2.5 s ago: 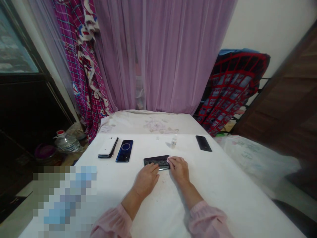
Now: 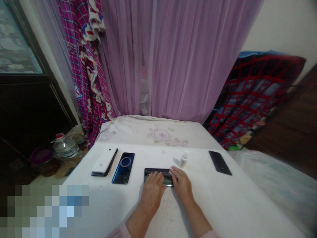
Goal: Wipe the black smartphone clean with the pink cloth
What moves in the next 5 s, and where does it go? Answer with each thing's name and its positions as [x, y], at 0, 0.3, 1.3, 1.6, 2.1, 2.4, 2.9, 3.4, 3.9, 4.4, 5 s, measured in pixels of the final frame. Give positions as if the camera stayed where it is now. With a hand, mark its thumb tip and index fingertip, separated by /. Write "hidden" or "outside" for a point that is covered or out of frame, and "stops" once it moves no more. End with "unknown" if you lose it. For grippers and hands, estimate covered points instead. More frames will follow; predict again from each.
small pink cloth: [171, 171] [172, 172] [172, 173] [173, 174] [173, 177] [172, 172] [173, 176] [172, 170] [173, 173] stops
right hand: [172, 173]/[168, 171] [173, 172]/[170, 168] [173, 174]/[170, 175] [174, 175]/[171, 176] [175, 179]/[172, 178] [173, 173]/[170, 173] [174, 177]/[171, 178] [172, 168]/[170, 170] [173, 173]/[170, 174] stops

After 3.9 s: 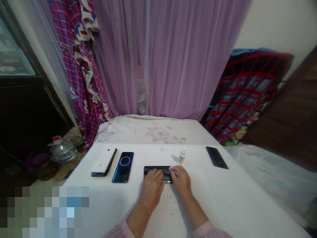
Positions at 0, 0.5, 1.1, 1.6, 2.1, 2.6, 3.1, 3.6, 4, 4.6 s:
right hand: [172, 169]/[169, 170] [173, 172]/[170, 172] [172, 170]/[169, 171] [170, 165]/[168, 166] [172, 169]/[170, 170] [172, 171]/[170, 172] [171, 165]/[169, 166] [174, 176]/[171, 176] [173, 171]/[170, 172] [173, 174]/[171, 174]

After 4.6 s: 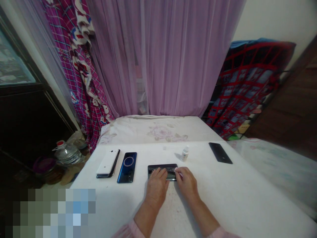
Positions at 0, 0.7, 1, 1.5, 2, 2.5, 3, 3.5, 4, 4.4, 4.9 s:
small pink cloth: [177, 171] [174, 163] [175, 166] [175, 167] [175, 166] [176, 167] [176, 166] [177, 169] [175, 164] [177, 168] [175, 164]
right hand: [177, 172]/[175, 173] [175, 163]/[172, 164] [176, 166]/[173, 167] [176, 168]/[173, 169] [175, 167]/[172, 167] [177, 169]/[174, 169] [177, 168]/[174, 169] [178, 170]/[175, 170] [176, 164]/[174, 166] [178, 169]/[174, 169] [176, 164]/[173, 166]

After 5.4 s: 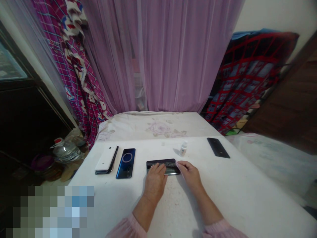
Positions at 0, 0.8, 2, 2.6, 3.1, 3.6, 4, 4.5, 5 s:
small pink cloth: [178, 163] [177, 172] [184, 170] [179, 170] [174, 171] [177, 171] [173, 172] [177, 171] [175, 164]
left hand: [165, 174]/[167, 168] [165, 176]/[167, 168] [164, 174]/[160, 162] [162, 173]/[161, 162] [158, 175]/[154, 161] [158, 175]/[154, 160] [159, 175]/[154, 161] [161, 174]/[155, 160] [165, 171]/[162, 159]
right hand: [178, 163]/[177, 164] [180, 176]/[179, 173] [188, 171]/[185, 170] [180, 173]/[176, 169] [176, 175]/[171, 170] [181, 176]/[176, 171] [177, 178]/[172, 172] [181, 176]/[175, 171] [178, 167]/[173, 163]

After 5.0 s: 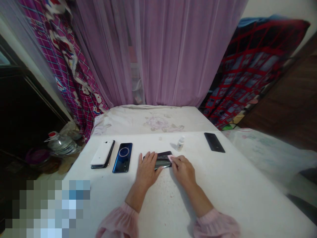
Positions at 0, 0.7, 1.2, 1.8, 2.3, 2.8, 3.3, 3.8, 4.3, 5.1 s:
glossy black smartphone: [158, 161] [159, 162] [159, 163] [159, 162] [159, 163] [162, 165] [159, 170] stops
small pink cloth: [171, 159] [171, 157] [173, 159] [170, 154] [171, 158] [176, 163] [167, 167] [166, 168] [158, 157] [154, 153]
left hand: [162, 166]/[159, 154] [161, 168]/[160, 155] [162, 168]/[159, 155] [162, 168]/[159, 156] [162, 168]/[159, 156] [159, 170]/[154, 155] [161, 173]/[153, 156] [159, 176]/[153, 157] stops
right hand: [174, 162]/[170, 158] [175, 161]/[170, 157] [176, 165]/[173, 159] [172, 157]/[170, 152] [175, 163]/[172, 158] [178, 165]/[175, 161] [170, 171]/[165, 166] [170, 172]/[164, 167] [160, 159]/[157, 157] [157, 153]/[154, 152]

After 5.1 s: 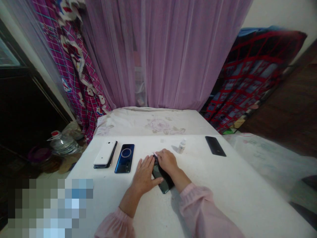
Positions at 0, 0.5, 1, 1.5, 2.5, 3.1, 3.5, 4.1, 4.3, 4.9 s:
small pink cloth: [156, 155] [170, 174] [156, 154] [158, 155] [181, 169] [166, 176] [176, 172] [172, 170] [162, 173] [171, 174]
left hand: [161, 179]/[155, 159] [162, 179]/[156, 159] [161, 179]/[155, 158] [168, 196]/[157, 170] [156, 192]/[158, 165] [153, 184]/[148, 167] stops
right hand: [158, 155]/[155, 154] [173, 177]/[168, 173] [158, 155]/[156, 153] [160, 155]/[156, 154] [183, 172]/[178, 167] [167, 181]/[162, 176] [179, 177]/[172, 171] [176, 176]/[170, 170] [164, 179]/[158, 174] [175, 180]/[167, 173]

